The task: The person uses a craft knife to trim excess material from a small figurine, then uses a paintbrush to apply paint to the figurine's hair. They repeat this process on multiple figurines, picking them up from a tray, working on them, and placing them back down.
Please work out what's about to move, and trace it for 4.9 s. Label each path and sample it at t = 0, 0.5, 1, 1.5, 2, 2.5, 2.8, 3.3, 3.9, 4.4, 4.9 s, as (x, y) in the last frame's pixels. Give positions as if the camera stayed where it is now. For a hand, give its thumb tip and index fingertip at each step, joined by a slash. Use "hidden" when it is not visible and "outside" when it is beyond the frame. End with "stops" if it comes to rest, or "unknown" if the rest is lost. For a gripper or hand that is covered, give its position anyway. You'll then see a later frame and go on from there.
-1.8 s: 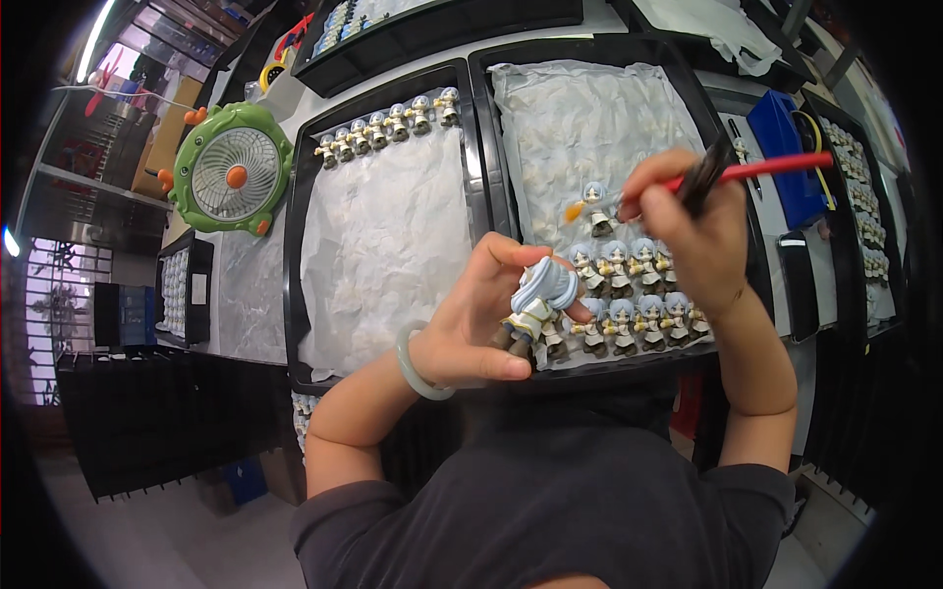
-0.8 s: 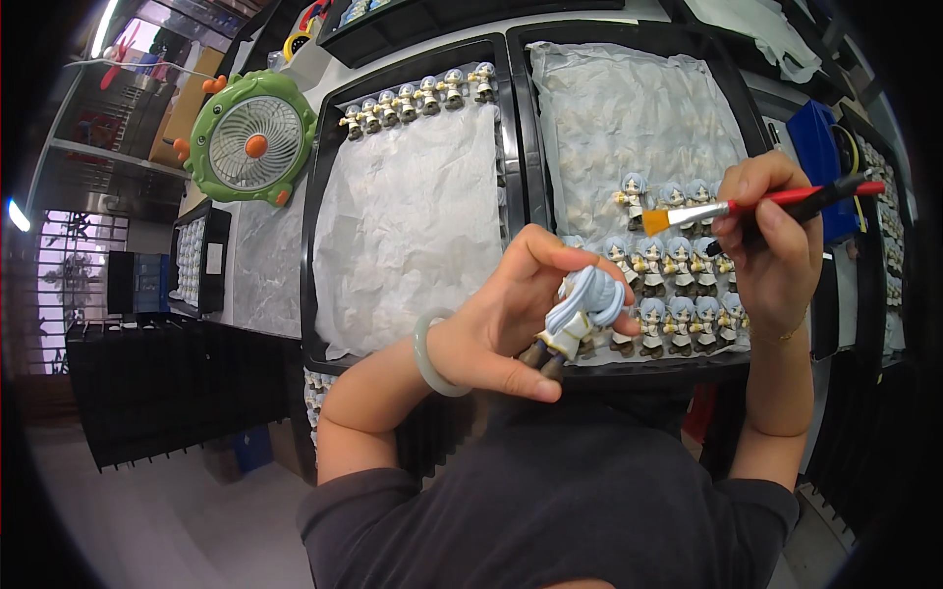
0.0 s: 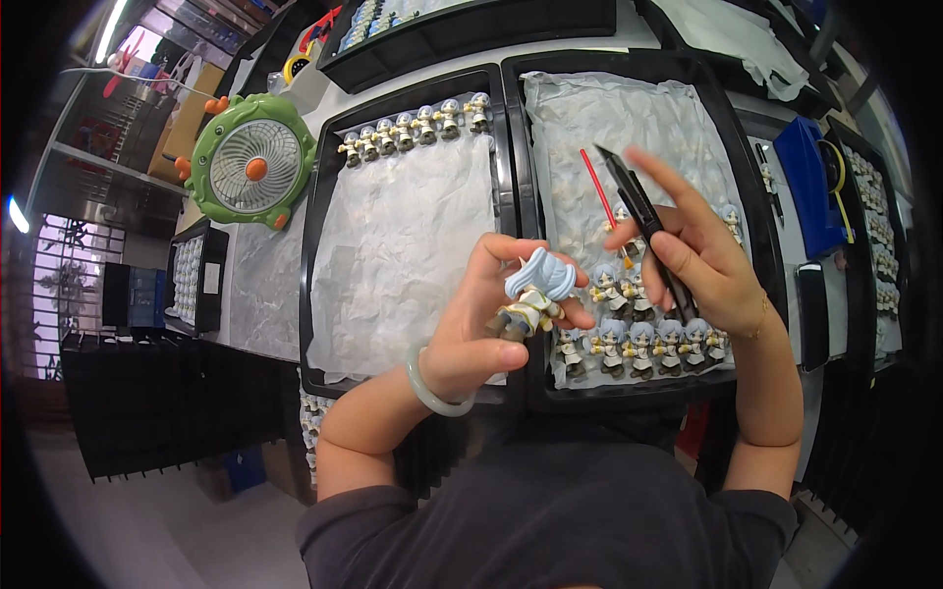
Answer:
black craft knife: (648, 228) (743, 298) (700, 379) (692, 386) (705, 387) (690, 400) (679, 409) (692, 402) (687, 407) (687, 400) (682, 398)
blue-haired figurine: (532, 294) (559, 342) (557, 362) (558, 364) (563, 367) (560, 367) (560, 366) (560, 361) stops
left hand: (524, 353)/(541, 242) (532, 412)/(575, 283) (539, 430)/(580, 306) (541, 433)/(582, 310) (539, 442)/(580, 316) (540, 443)/(581, 315) (544, 442)/(579, 314) (542, 440)/(581, 308) (547, 439)/(580, 312) (551, 434)/(581, 307) (553, 434)/(578, 309)
right hand: (661, 230)/(630, 166) (715, 345)/(685, 288) (618, 413)/(632, 356) (611, 409)/(631, 360) (615, 401)/(640, 357) (610, 417)/(634, 371) (604, 407)/(628, 369) (607, 406)/(631, 366) (602, 399)/(628, 361) (601, 399)/(627, 360) (608, 394)/(629, 354)

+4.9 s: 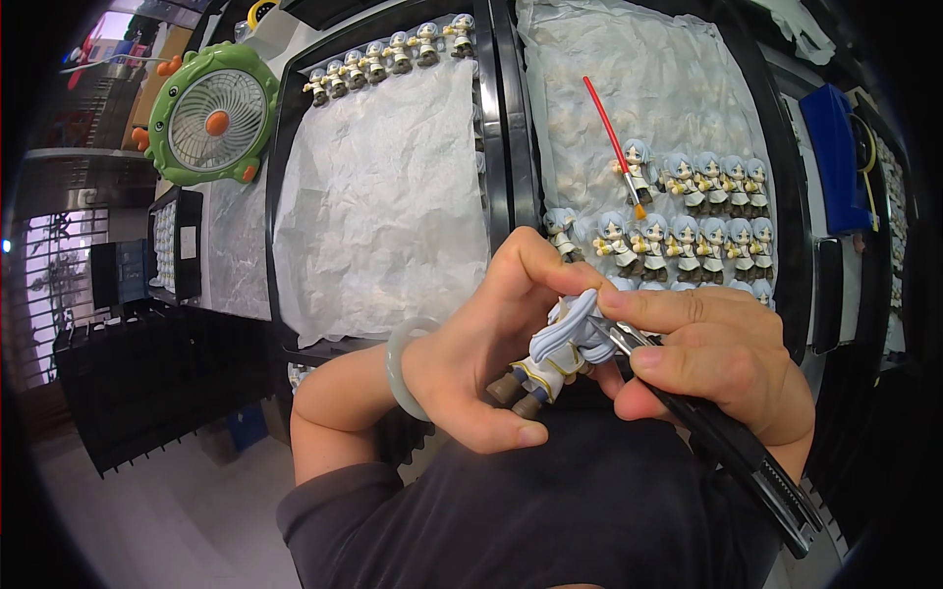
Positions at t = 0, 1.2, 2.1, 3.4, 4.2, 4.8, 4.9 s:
right hand: (615, 404)/(651, 360) (604, 397)/(640, 361) (609, 396)/(643, 355) (608, 383)/(645, 345) stops

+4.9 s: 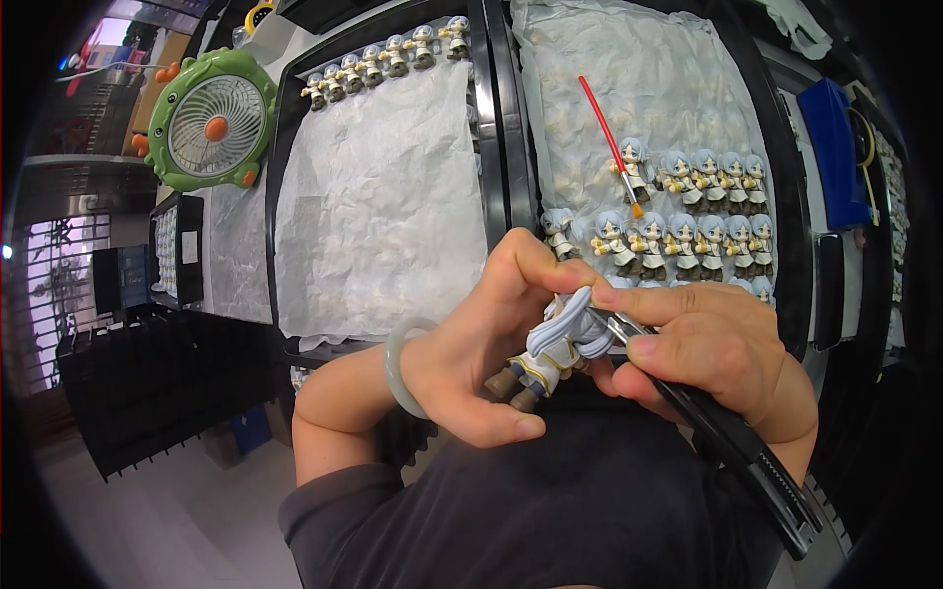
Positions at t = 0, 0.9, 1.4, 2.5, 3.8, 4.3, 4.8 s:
red paintbrush: (610, 146) (610, 146) (610, 146) (734, 268) (722, 128) (716, 118) (765, 95)
black craft knife: (707, 420) (719, 421) (768, 367) (672, 349) (692, 134) (668, 138) (735, 84)
blue-haired figurine: (554, 345) (548, 358) (552, 349) (554, 278) (446, 128) (321, 124) (311, 135)
left hand: (534, 435)/(578, 281) (520, 438)/(578, 287) (518, 434)/(573, 270) (524, 348)/(560, 230) (466, 178)/(457, 90) (325, 151)/(314, 107) (306, 131)/(276, 102)
right hand: (602, 379)/(634, 350) (611, 425)/(655, 375) (663, 360)/(685, 300) (618, 267)/(615, 252) (653, 150)/(654, 154) (646, 148)/(650, 153) (701, 96)/(696, 101)

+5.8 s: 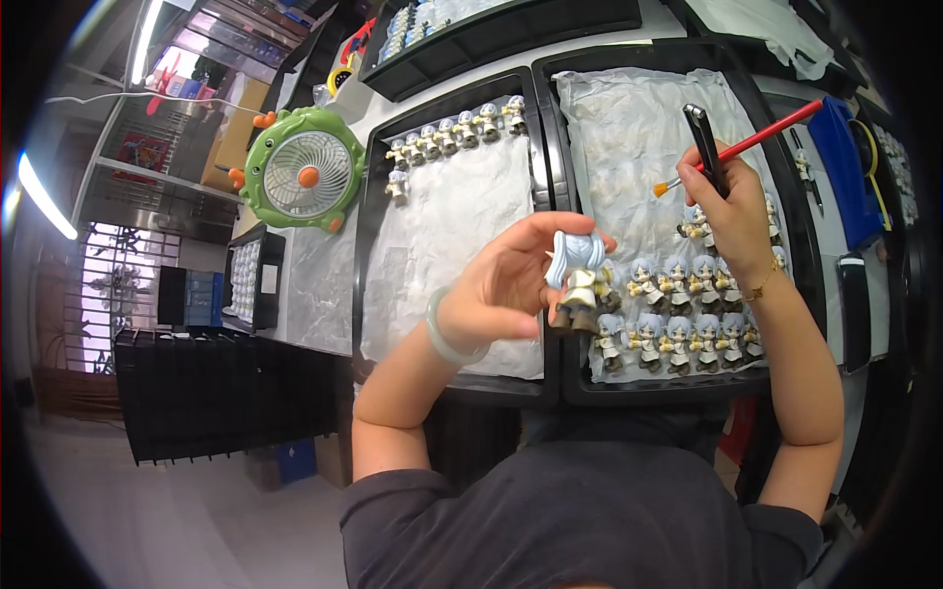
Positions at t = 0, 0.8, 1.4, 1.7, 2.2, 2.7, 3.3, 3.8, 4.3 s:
red paintbrush: (740, 147) (731, 157) (733, 266) (749, 246) (747, 192) (742, 193) (735, 176) stops
black craft knife: (706, 150) (696, 165) (744, 315) (766, 297) (760, 201) (756, 202) (725, 186) (722, 187) (717, 183)
blue-haired figurine: (576, 280) (594, 312) (592, 310) (594, 305) (593, 310) (597, 316) (408, 167) (417, 175) (412, 176)
left hand: (541, 334)/(586, 221) (586, 353)/(594, 277) (592, 371)/(585, 259) (590, 361)/(588, 257) (589, 344)/(596, 263) (589, 354)/(595, 276) (418, 190)/(400, 151) (415, 199)/(410, 162) (415, 199)/(415, 163)
right hand: (683, 167)/(684, 173) (671, 184)/(676, 189) (674, 280)/(657, 275) (685, 287)/(672, 286) (702, 204)/(690, 221) (697, 208)/(686, 223) (682, 203)/(679, 217) stops

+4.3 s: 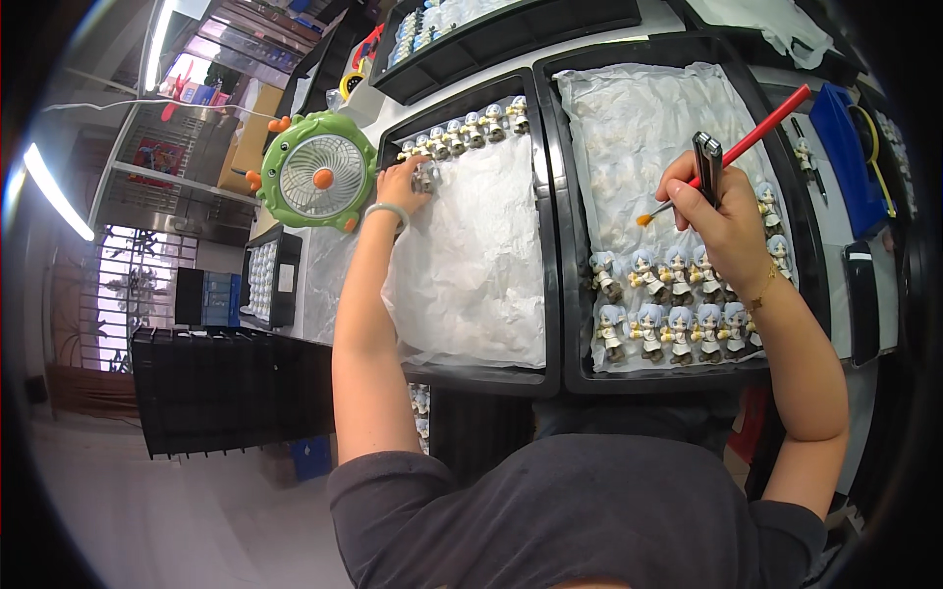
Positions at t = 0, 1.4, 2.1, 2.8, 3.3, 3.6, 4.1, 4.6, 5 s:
red paintbrush: (728, 156) (779, 136) (742, 162) (731, 168) (730, 165) (736, 157) (741, 148) (775, 134) (761, 131)
black craft knife: (707, 169) (790, 127) (757, 153) (749, 161) (746, 158) (747, 151) (736, 144) (782, 120) (750, 119)
blue-haired figurine: hidden (687, 207) (563, 279) (583, 304) (585, 307) (462, 216) (443, 172) stops
blue-haired figurine: (717, 204) (717, 204) (717, 204) (717, 204) (717, 204) (717, 204) (717, 204) (717, 204) (675, 202)
left hand: (426, 198)/(426, 162) (693, 186)/(688, 164) (568, 356)/(567, 215) (579, 342)/(590, 264) (587, 350)/(587, 273) (471, 252)/(487, 179) (450, 191)/(439, 153) (434, 186)/(434, 147) (715, 186)/(720, 172)
right hand: (671, 183)/(668, 199) (744, 123)/(724, 130) (701, 164)/(683, 179) (696, 170)/(678, 186) (697, 168)/(679, 185) (700, 161)/(686, 178) (691, 160)/(679, 176) (730, 122)/(714, 135) (708, 130)/(696, 142)

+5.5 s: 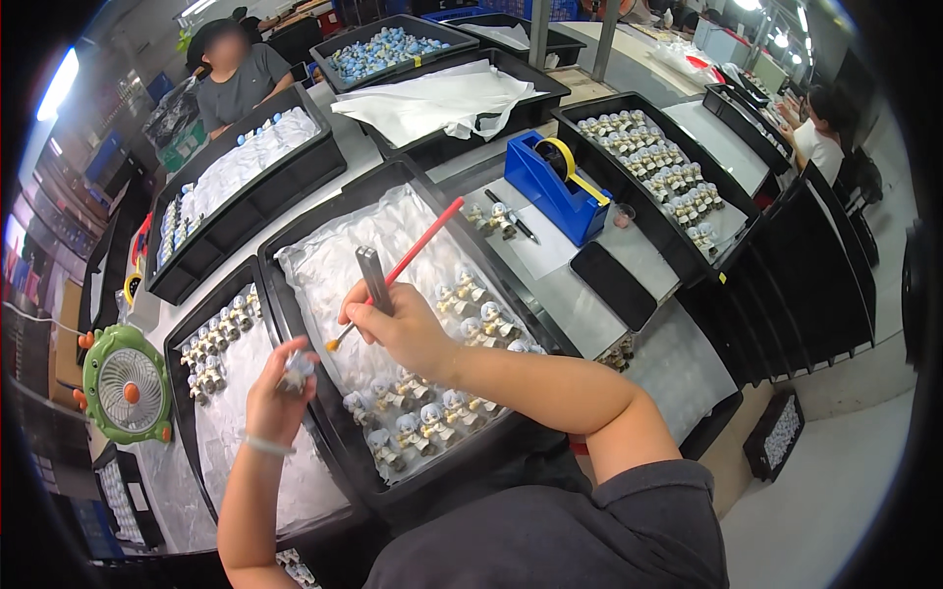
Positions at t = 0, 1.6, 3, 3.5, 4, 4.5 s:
red paintbrush: (398, 269) hidden (395, 275) (348, 361) (348, 323) (415, 250)
black craft knife: (374, 283) hidden (385, 291) (359, 424) (343, 367) (425, 246)
blue-haired figurine: (298, 371) (322, 440) (226, 360) stops
blue-haired figurine: hidden hidden hidden (452, 297) (452, 297) (311, 334)
left hand: (284, 360)/(299, 341) (354, 463)/(318, 409) (237, 381)/(220, 345) (352, 316)/(353, 289) (392, 298)/(383, 282) (300, 316)/(313, 299)

